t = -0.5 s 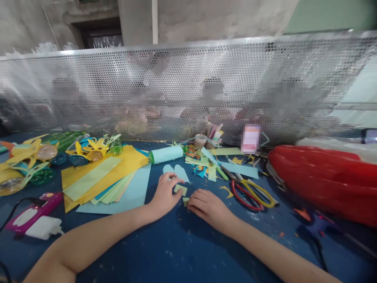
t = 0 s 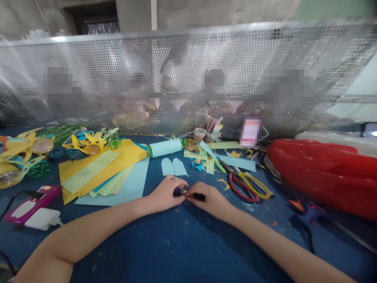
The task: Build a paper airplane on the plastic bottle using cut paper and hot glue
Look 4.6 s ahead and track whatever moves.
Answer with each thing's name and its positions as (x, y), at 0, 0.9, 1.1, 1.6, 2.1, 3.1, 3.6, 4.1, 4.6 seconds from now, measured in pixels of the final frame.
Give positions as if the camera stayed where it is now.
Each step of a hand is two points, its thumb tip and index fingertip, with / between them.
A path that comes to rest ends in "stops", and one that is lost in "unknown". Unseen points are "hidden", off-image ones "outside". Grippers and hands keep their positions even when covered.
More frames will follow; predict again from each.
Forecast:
left hand: (184, 196)/(189, 188) (183, 195)/(187, 198) (183, 194)/(187, 197) (185, 198)/(184, 198) stops
right hand: (189, 196)/(185, 196) (193, 194)/(192, 195) stops

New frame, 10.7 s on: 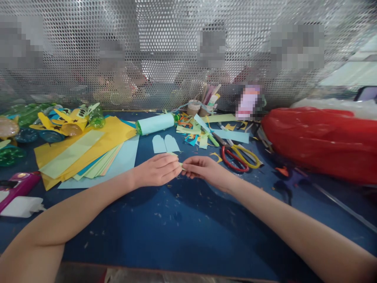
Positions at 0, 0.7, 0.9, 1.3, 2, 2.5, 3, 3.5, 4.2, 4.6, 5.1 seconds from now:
dark blue hot glue gun: (292, 175) (292, 175) (292, 175) (292, 175) (292, 175) (297, 174) (302, 173) (262, 139) (194, 153) (192, 154) (191, 155)
small light green paper piece: (181, 166) (180, 158) (179, 159) (180, 157) (180, 157) (178, 157) (178, 157) (175, 149) (166, 144) (168, 147) (167, 147)
left hand: (175, 170)/(180, 171) (183, 159)/(182, 162) (182, 160)/(182, 163) (181, 159)/(183, 159) (183, 160)/(183, 161) (181, 158)/(180, 162) (181, 159)/(180, 161) (177, 151)/(176, 151) (168, 145)/(168, 145) stops
right hand: (181, 166)/(181, 170) (183, 161)/(181, 164) (182, 162)/(180, 164) (182, 164)/(179, 162) (180, 164)/(181, 166) (259, 153)/(265, 161) (292, 177)/(301, 188) (238, 151)/(235, 151) (186, 158)/(185, 152) (185, 160)/(185, 159) (185, 160)/(187, 159)

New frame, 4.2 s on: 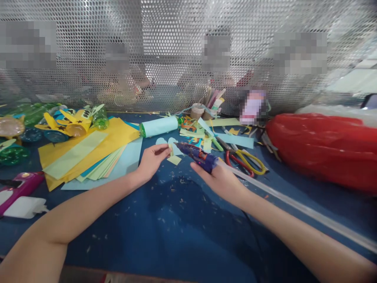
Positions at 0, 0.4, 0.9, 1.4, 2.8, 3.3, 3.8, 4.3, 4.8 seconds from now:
dark blue hot glue gun: (201, 159) (199, 159) (198, 160) (198, 161) (206, 156) (291, 178) stops
small light green paper piece: (170, 148) (172, 150) (172, 150) (169, 147) (167, 146) (170, 148) (169, 149) (174, 153) (176, 155)
right hand: (192, 163)/(190, 156) (190, 165)/(190, 163) (190, 165)/(191, 164) (190, 166)/(190, 164) (197, 164)/(198, 169) (292, 167)/(280, 177) unknown

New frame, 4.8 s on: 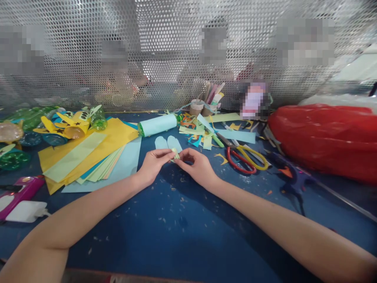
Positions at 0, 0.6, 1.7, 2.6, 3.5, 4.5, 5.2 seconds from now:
left hand: (177, 153)/(176, 152) (177, 154)/(176, 153) (178, 156)/(177, 153) (176, 154)/(174, 155) (177, 156)/(177, 154) (178, 158)/(178, 156) (169, 154)/(171, 151)
right hand: (175, 159)/(180, 160) (177, 159)/(179, 161) (180, 157)/(180, 156) (184, 156)/(183, 157) (181, 156)/(181, 156) (181, 159)/(180, 159) (190, 152)/(188, 151)

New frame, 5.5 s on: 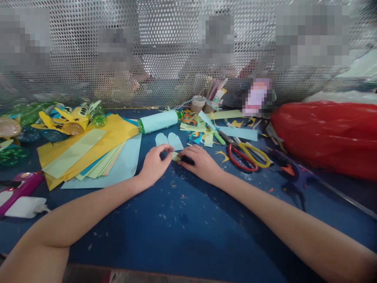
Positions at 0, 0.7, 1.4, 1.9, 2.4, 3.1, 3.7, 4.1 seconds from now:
left hand: (170, 153)/(174, 150) (173, 162)/(176, 158) (176, 161)/(175, 159) (176, 160)/(176, 162) (171, 158)/(176, 154) (173, 158)/(177, 161) (176, 159)/(175, 161) (177, 160)/(173, 162)
right hand: (179, 162)/(178, 158) (181, 159)/(181, 160) (181, 158)/(180, 160) (180, 161)/(180, 163) (182, 157)/(184, 160) (185, 157)/(181, 160) (181, 159)/(180, 160) (181, 157)/(182, 159)

